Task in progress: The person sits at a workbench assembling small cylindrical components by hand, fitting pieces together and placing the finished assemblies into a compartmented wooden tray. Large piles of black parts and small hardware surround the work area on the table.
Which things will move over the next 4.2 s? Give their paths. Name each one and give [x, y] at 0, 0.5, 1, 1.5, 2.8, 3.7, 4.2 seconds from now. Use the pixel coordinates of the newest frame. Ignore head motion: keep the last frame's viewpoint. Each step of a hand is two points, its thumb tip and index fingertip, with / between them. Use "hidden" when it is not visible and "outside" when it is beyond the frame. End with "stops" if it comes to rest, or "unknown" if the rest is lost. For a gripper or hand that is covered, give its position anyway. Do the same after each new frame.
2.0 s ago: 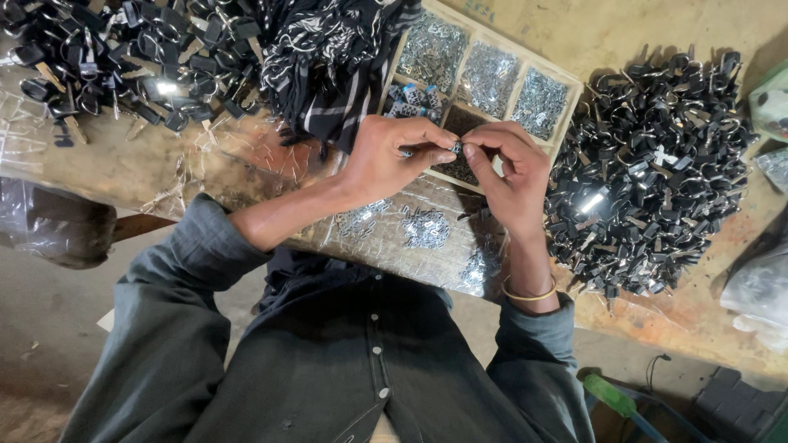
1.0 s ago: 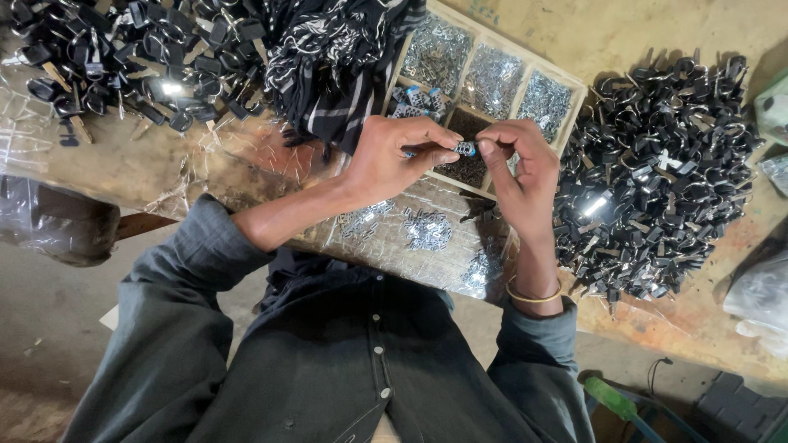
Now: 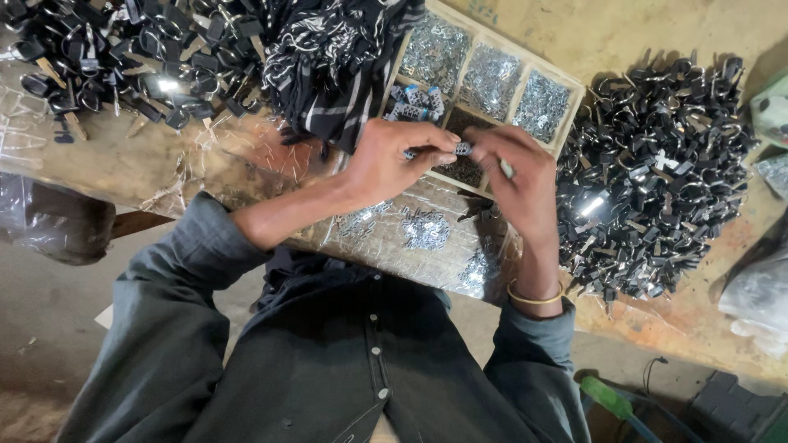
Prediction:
small metal lock cylinder with blue end: [462, 149] [467, 161] [414, 276] [395, 312] [418, 311] [416, 304] [394, 302]
left hand: [449, 154]/[453, 146] [453, 166]/[456, 154] [401, 281]/[400, 272] [387, 321]/[388, 306] [407, 322]/[410, 311] [407, 310]/[407, 298] [386, 310]/[383, 299]
right hand: [473, 149]/[469, 136] [482, 232]/[487, 222] [471, 296]/[487, 299] [457, 322]/[488, 304] [421, 321]/[430, 314] [429, 313]/[435, 311] [404, 316]/[406, 299]

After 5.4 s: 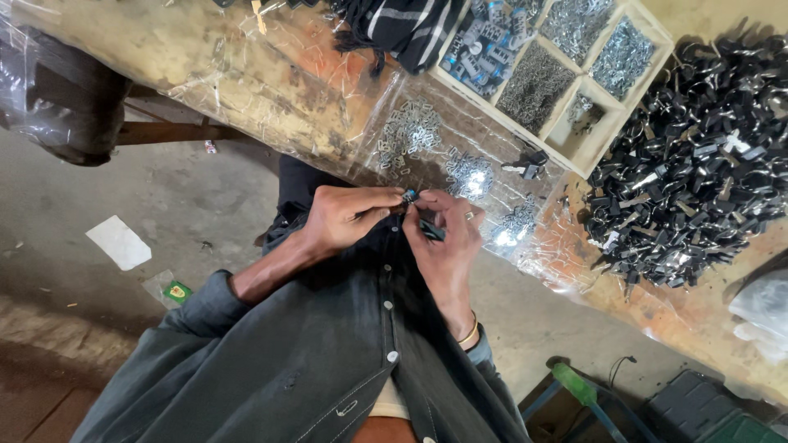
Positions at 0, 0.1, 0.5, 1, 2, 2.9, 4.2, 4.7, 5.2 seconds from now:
small metal lock cylinder with blue end: [408, 197] [406, 197] [391, 187] [399, 192] [410, 197] [420, 201] stops
left hand: [387, 208]/[395, 196] [387, 209]/[395, 197] [378, 200]/[379, 183] [386, 204]/[387, 188] [397, 207]/[397, 194] [407, 212]/[409, 196] [411, 212]/[411, 196] [405, 205]/[406, 186] [410, 210]/[415, 193]
right hand: [412, 210]/[429, 196] [410, 210]/[424, 196] [405, 206]/[408, 185] [417, 207]/[445, 186] [422, 199]/[439, 185] [435, 217]/[436, 211] [464, 227]/[487, 205] [458, 232]/[470, 219] [455, 233]/[463, 228]

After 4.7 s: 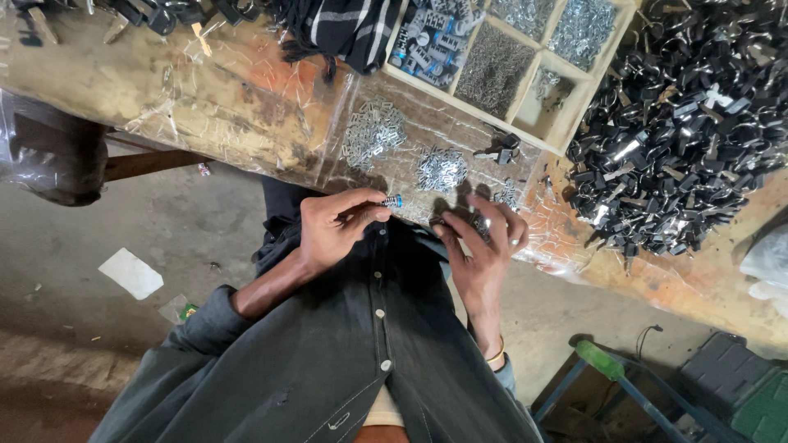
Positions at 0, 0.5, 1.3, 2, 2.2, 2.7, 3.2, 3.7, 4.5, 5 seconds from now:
small metal lock cylinder with blue end: [392, 202] [397, 203] [408, 218] [410, 212] [408, 213] [404, 253] hidden hidden hidden hidden
black-headed keys on a ring: [501, 148] [501, 148] [501, 148] [497, 247] [445, 217] [436, 259] hidden hidden hidden hidden
black-headed keys on a ring: hidden hidden hidden hidden hidden hidden hidden [606, 210] [499, 160] [499, 160]
left hand: [381, 211]/[379, 192] [386, 216]/[389, 197] [389, 226]/[396, 216] [404, 217]/[411, 200] [405, 217]/[410, 200] [393, 262]/[402, 240] [396, 255]/[405, 236] [445, 44]/[450, 19] [493, 64]/[499, 30] [478, 68]/[488, 37]
right hand: [438, 231]/[447, 217] [434, 233]/[440, 227] [398, 227]/[413, 206] [485, 220]/[505, 208] [442, 223]/[450, 207] [425, 270]/[427, 260] [579, 160]/[592, 142] [599, 191]/[605, 208] [498, 99]/[505, 85] [509, 61]/[519, 58]

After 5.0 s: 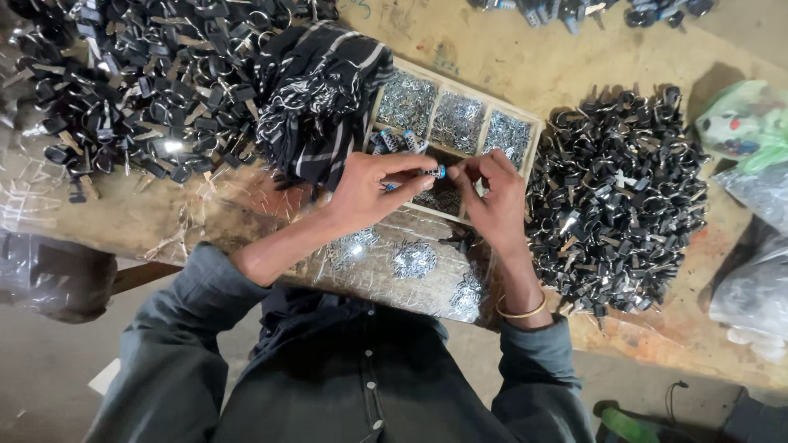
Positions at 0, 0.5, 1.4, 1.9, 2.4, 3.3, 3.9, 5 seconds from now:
small metal lock cylinder with blue end: [432, 172] [430, 179] [432, 183] [431, 188] [437, 182] [431, 188] [431, 189] [437, 184]
left hand: [427, 183]/[431, 161] [426, 190]/[430, 169] [427, 193]/[428, 175] stops
right hand: [453, 172]/[460, 168] [447, 181]/[443, 171] [446, 185]/[445, 179] [443, 186]/[444, 178] [448, 186]/[450, 177] [438, 189]/[438, 179] [439, 193]/[442, 181] [450, 189]/[452, 180]

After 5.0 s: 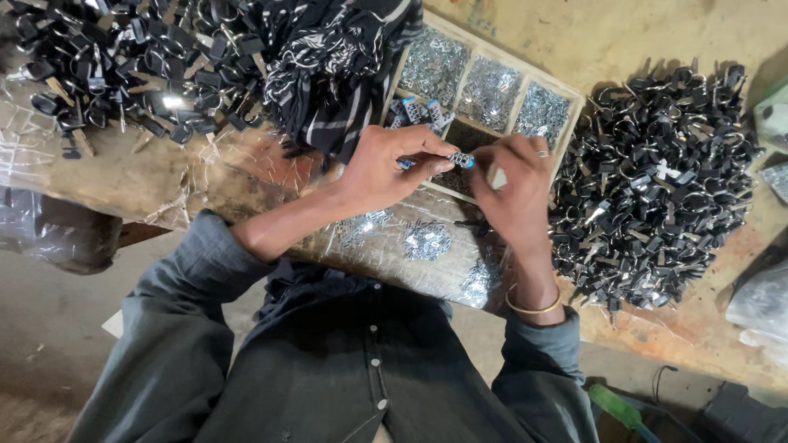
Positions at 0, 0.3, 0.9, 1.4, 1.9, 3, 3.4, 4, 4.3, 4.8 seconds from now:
small metal lock cylinder with blue end: [462, 160] [460, 160] [456, 161] [457, 164] [456, 166] [369, 268] [371, 286] [391, 282] stops
left hand: [446, 164]/[452, 151] [447, 165]/[451, 150] [448, 171]/[450, 159] [448, 171]/[451, 158] [447, 172]/[451, 159] [363, 276]/[366, 257] [363, 295]/[365, 278] [382, 294]/[384, 276] stops
right hand: [474, 166]/[478, 156] [474, 160]/[477, 150] [466, 168]/[469, 161] [467, 170]/[470, 155] [473, 170]/[467, 153] [433, 294]/[455, 275] [399, 301]/[420, 273] [415, 298]/[413, 285] [403, 291]/[415, 271] [432, 295]/[449, 277]

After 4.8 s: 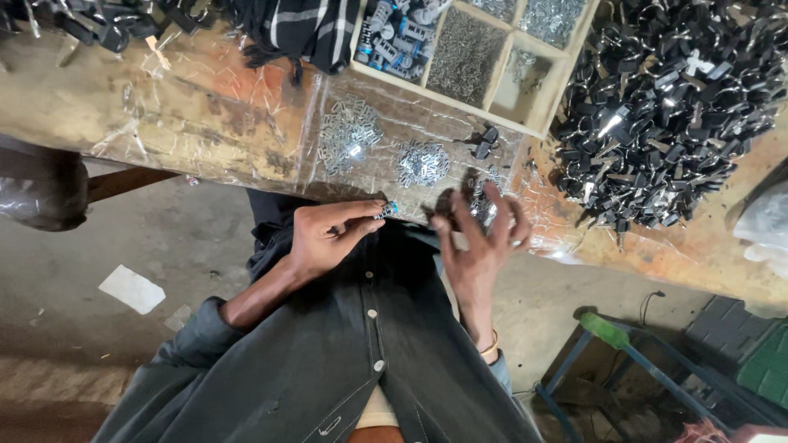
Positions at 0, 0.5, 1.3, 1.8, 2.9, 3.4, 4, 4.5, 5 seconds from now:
small metal lock cylinder with blue end: [387, 210] [388, 209] [392, 210] [379, 202] [335, 184] [363, 188] [346, 183] [359, 186] [361, 185]
left hand: [376, 223]/[376, 207] [377, 222]/[375, 204] [375, 225]/[380, 214] [369, 216]/[369, 199] [325, 199]/[323, 185] [354, 203]/[353, 184] [334, 196]/[334, 181] [349, 200]/[348, 181] [349, 201]/[349, 183]
right hand: [433, 221]/[452, 199] [424, 232]/[428, 224] [398, 223]/[402, 212] [406, 221]/[411, 208] [356, 212]/[356, 188] [376, 199]/[376, 192] [368, 194]/[365, 168] [379, 200]/[378, 195] [367, 200]/[378, 184]

